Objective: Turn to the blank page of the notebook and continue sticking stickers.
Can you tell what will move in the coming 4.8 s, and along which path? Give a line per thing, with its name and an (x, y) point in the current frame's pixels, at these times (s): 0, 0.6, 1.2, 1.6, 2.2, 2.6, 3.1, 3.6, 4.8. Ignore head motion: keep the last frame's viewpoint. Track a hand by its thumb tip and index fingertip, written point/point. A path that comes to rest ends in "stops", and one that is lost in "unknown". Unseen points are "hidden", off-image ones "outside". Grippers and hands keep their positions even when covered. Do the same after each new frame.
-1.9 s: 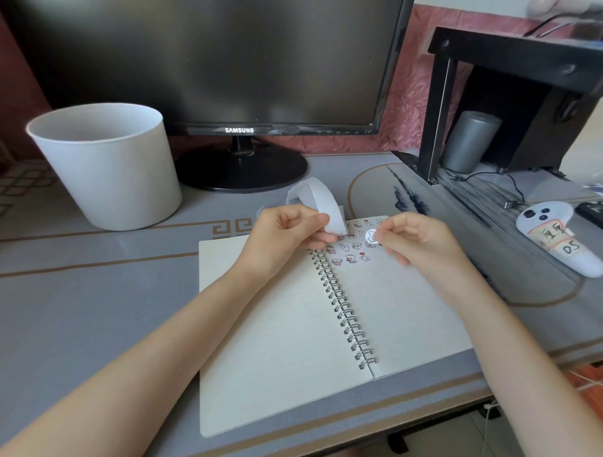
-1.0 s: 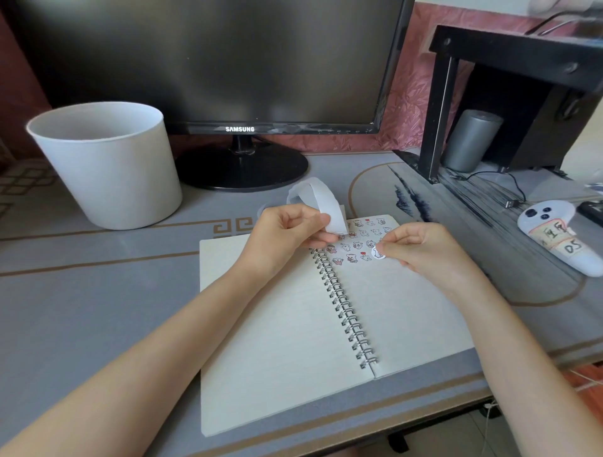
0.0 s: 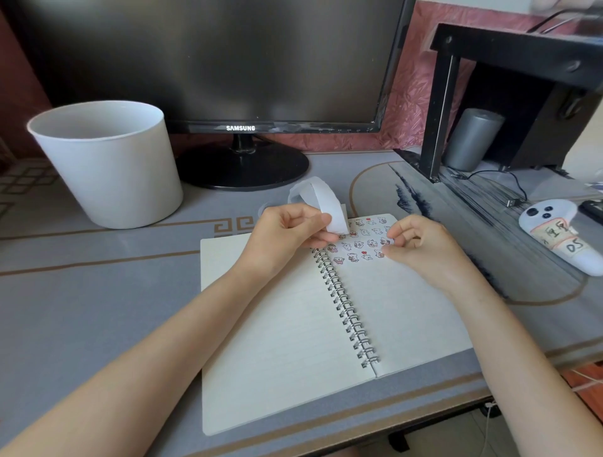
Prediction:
round cartoon sticker: hidden hidden (341, 233) (346, 226) (342, 232) (355, 225) (394, 245) (393, 249) (392, 251)
right hand: (378, 248)/(386, 238) (381, 244)/(384, 239) (349, 234)/(355, 219) (350, 227)/(350, 219) (346, 231)/(347, 227) (356, 227)/(358, 227) (392, 239)/(394, 238) (386, 245)/(391, 243) (387, 247)/(398, 235)

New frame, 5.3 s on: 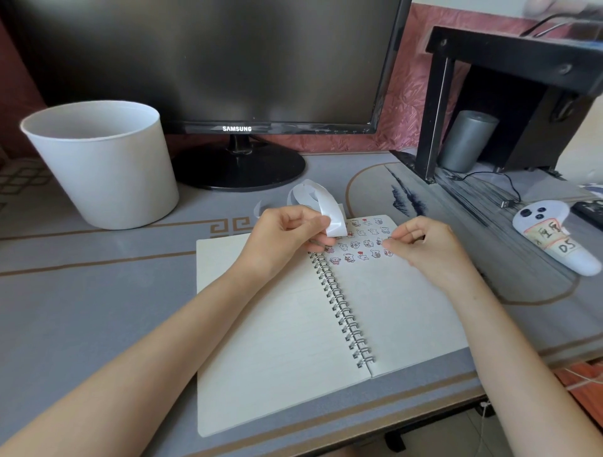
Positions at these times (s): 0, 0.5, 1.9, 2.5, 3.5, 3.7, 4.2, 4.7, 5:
round cartoon sticker: hidden hidden (340, 232) (342, 230) (391, 235) (398, 243) (402, 247) stops
right hand: (380, 241)/(389, 236) (386, 248)/(391, 239) (344, 232)/(346, 229) (346, 230)/(345, 230) (391, 231)/(390, 230) (398, 239)/(399, 240) stops

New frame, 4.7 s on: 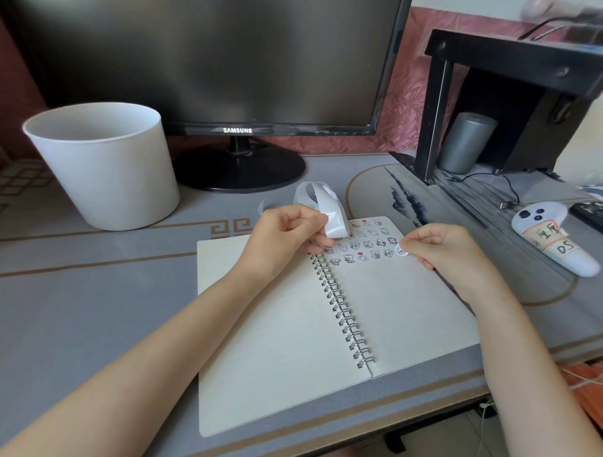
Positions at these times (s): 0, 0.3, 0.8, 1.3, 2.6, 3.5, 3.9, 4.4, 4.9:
white sticker backing strip: (326, 206) (326, 206) (326, 207) (326, 206) (324, 204) (319, 195) (324, 199) stops
round cartoon sticker: hidden hidden hidden hidden (335, 233) (335, 222) (333, 227) (344, 249) (342, 271)
right hand: (400, 244)/(402, 245) (400, 243)/(400, 245) (395, 247)/(400, 246) (395, 239)/(404, 237) (348, 224)/(353, 215) (338, 221)/(335, 216) (338, 225)/(338, 224) (342, 245)/(344, 243) (339, 266)/(341, 264)

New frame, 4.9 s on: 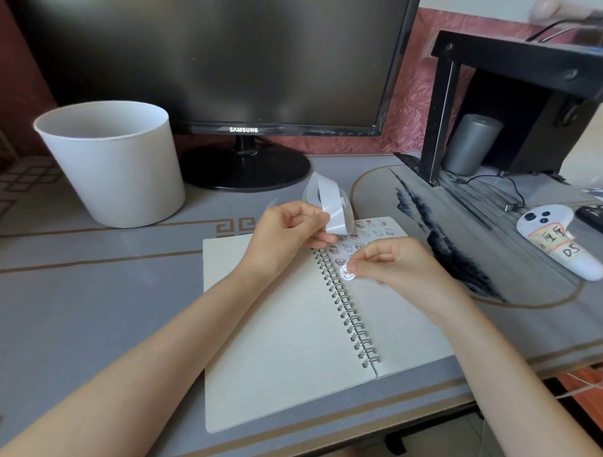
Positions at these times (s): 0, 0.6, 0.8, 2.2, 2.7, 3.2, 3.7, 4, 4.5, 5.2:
round cartoon sticker: hidden hidden hidden hidden (339, 232) (339, 228) (339, 229) (339, 230) (341, 231) (361, 269)
right hand: (344, 266)/(346, 264) (343, 268)/(346, 266) (342, 268)/(347, 267) (349, 263)/(354, 257) (338, 227)/(344, 213) (341, 228)/(341, 221) (344, 229)/(342, 222) (343, 229)/(344, 225) (341, 229)/(343, 229) (356, 262)/(359, 260)

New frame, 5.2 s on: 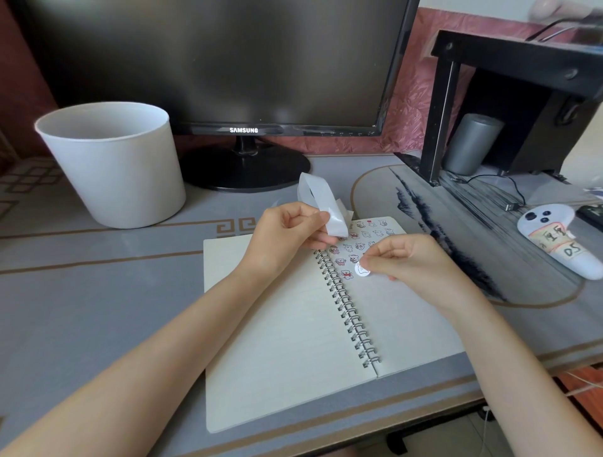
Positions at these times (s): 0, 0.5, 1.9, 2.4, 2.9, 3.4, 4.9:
round cartoon sticker: hidden hidden hidden hidden (337, 231) (340, 226) (376, 263)
left hand: (327, 214)/(328, 225) (327, 214)/(328, 224) (327, 215)/(329, 226) (328, 215)/(329, 225) (321, 206)/(323, 213) (331, 214)/(334, 221) (326, 214)/(328, 226)
right hand: (357, 262)/(360, 260) (355, 264)/(360, 263) (359, 258)/(365, 255) (355, 257)/(364, 255) (337, 233)/(342, 222) (343, 227)/(343, 220) (373, 257)/(373, 256)

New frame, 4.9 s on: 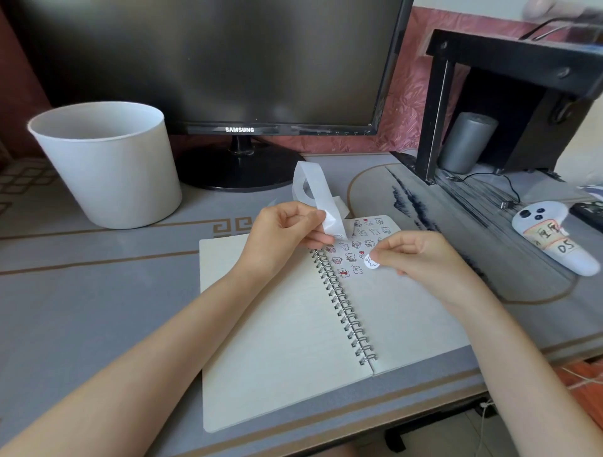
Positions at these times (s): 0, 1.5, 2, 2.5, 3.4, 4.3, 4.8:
left hand: (321, 213)/(324, 225) (321, 214)/(322, 226) (321, 214)/(323, 227) (321, 213)/(322, 227) (318, 212)/(321, 224) (330, 220)/(335, 224) (331, 221)/(336, 228)
right hand: (369, 255)/(369, 254) (364, 262)/(369, 262) (373, 260)/(377, 249) (369, 255)/(375, 250) (366, 237)/(369, 238) (343, 227)/(341, 219) (343, 230)/(343, 227)

